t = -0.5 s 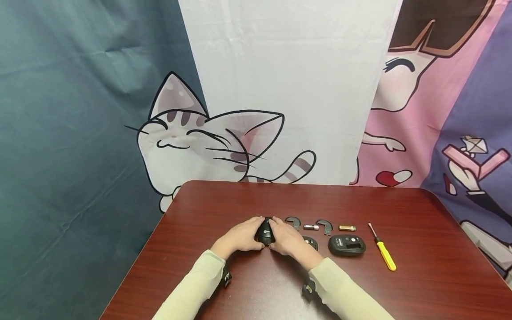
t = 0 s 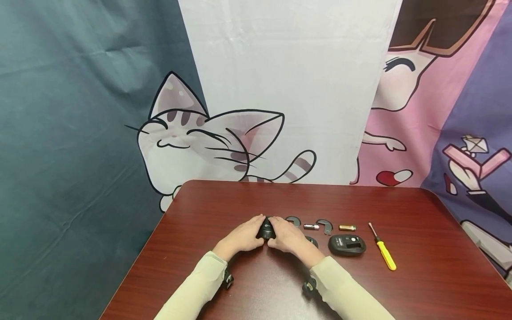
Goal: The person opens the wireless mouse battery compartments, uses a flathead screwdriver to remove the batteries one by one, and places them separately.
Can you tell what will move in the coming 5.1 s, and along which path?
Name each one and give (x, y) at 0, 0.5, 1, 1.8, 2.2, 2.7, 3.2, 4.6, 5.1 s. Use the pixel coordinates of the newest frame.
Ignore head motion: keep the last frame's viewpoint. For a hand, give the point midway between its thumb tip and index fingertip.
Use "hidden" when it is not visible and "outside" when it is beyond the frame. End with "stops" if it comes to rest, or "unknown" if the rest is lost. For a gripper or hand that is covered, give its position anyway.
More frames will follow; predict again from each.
black wireless mouse: (266, 229) (269, 220) (273, 211) (286, 217) (295, 228) (302, 242) (305, 252) (306, 257) (305, 257)
curved black battery cover: hidden hidden hidden (287, 202) (296, 211) (304, 225) (307, 234) (309, 238) (308, 238)
left hand: (263, 228) (267, 222) (269, 212) (283, 212) (292, 220) (301, 234) (304, 243) stops
right hand: (270, 231) (270, 220) (274, 210) (290, 211) (299, 221) (307, 236) (308, 246) stops

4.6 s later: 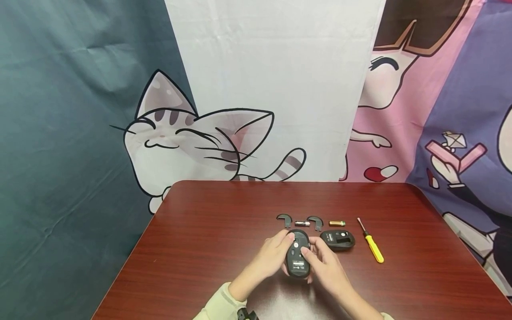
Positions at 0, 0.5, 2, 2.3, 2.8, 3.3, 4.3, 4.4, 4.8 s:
black wireless mouse: (298, 253) (297, 253) (294, 251) (293, 251) (288, 251) (285, 250) (277, 252) (275, 253) (270, 255)
curved black battery cover: (300, 235) (299, 234) (296, 232) (295, 232) (289, 231) (286, 231) (278, 226) (276, 224) (272, 215)
left hand: (295, 238) (295, 239) (293, 243) (292, 243) (286, 243) (283, 242) (276, 244) (274, 245) (269, 246)
right hand: (301, 247) (300, 246) (296, 246) (295, 246) (294, 236) (288, 233) (281, 228) (280, 226) (273, 217)

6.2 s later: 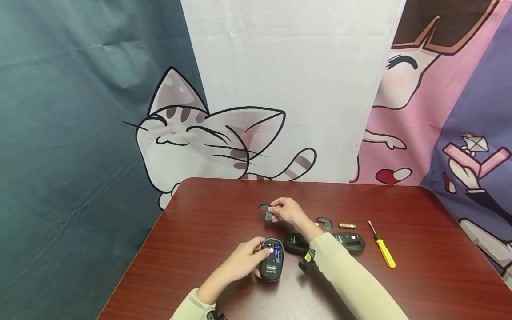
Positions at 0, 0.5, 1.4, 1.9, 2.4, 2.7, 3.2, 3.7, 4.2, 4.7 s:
black wireless mouse: (271, 260) (270, 259) (268, 258) (268, 256) (272, 247) (274, 244) (276, 239) (275, 237) (275, 236) (269, 236)
blue battery: (278, 254) (276, 253) (273, 252) (274, 251) (277, 241) (280, 238) (282, 234) (281, 232) (281, 232) (275, 233)
left hand: (270, 249) (269, 249) (267, 247) (267, 245) (269, 237) (272, 234) (274, 227) (274, 229) (273, 230) (267, 230)
right hand: (268, 210) (266, 213) (265, 216) (266, 215) (270, 211) (276, 207) (292, 208) (309, 210) (324, 214) (343, 220)

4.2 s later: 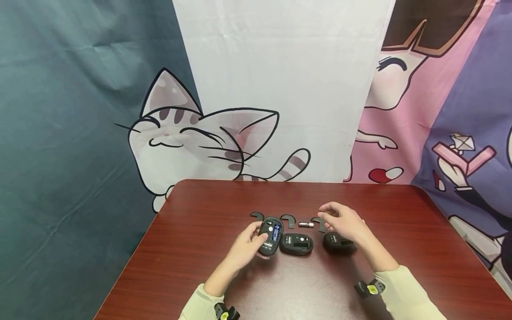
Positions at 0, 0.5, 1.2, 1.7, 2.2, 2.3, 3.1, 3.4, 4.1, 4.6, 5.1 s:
black wireless mouse: (270, 236) (264, 237) (265, 239) (265, 238) (267, 237) (267, 238) (273, 235) (277, 234) (281, 234) stops
yellow-handled screwdriver: (374, 246) (374, 246) (374, 246) (374, 246) (374, 246) (374, 246) (383, 249) (386, 251) (385, 248) (384, 247) (391, 235)
blue battery: (276, 232) (270, 233) (272, 236) (271, 237) (273, 238) (273, 238) (281, 238) (284, 237) (289, 238) stops
left hand: (268, 231) (263, 231) (263, 231) (263, 230) (264, 231) (264, 231) (272, 230) (275, 229) (280, 229) stops
right hand: (319, 214) (337, 219) (351, 227) (359, 230) (368, 235) (370, 235) (377, 243) (375, 248) (379, 250) (380, 249) (385, 232)

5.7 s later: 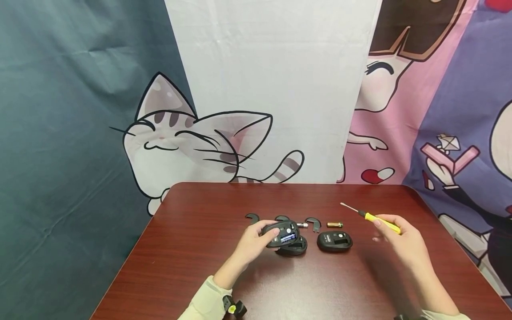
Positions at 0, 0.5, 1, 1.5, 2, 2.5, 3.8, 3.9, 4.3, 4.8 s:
black wireless mouse: (281, 235) (284, 235) (287, 235) (291, 237) (293, 239) (292, 239) (289, 234) stops
yellow-handled screwdriver: (370, 217) (367, 217) (361, 219) (352, 226) (340, 233) (333, 235) (337, 232) (337, 232) (338, 232) (333, 239)
blue battery: (288, 238) (291, 238) (295, 239) (298, 240) (300, 244) (300, 242) (297, 238) stops
left hand: (279, 228) (281, 228) (286, 228) (289, 230) (291, 235) (291, 235) (287, 228) stops
right hand: (377, 221) (377, 220) (373, 220) (362, 225) (348, 231) (340, 234) (348, 229) (348, 230) (349, 231) (339, 239)

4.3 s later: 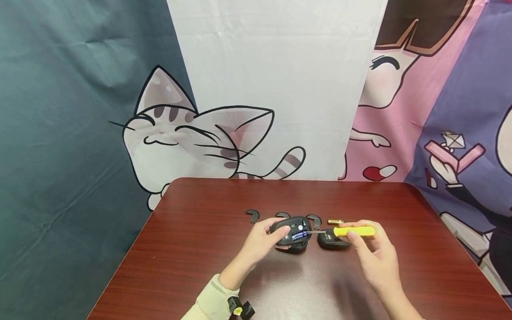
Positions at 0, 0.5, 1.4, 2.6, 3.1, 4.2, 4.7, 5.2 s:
yellow-handled screwdriver: (340, 231) (335, 238) (331, 235) (338, 232) (343, 227) (348, 224) (352, 221) (355, 223)
right hand: (350, 231) (341, 239) (337, 233) (351, 230) (357, 225) (362, 228) (356, 224) (360, 226)

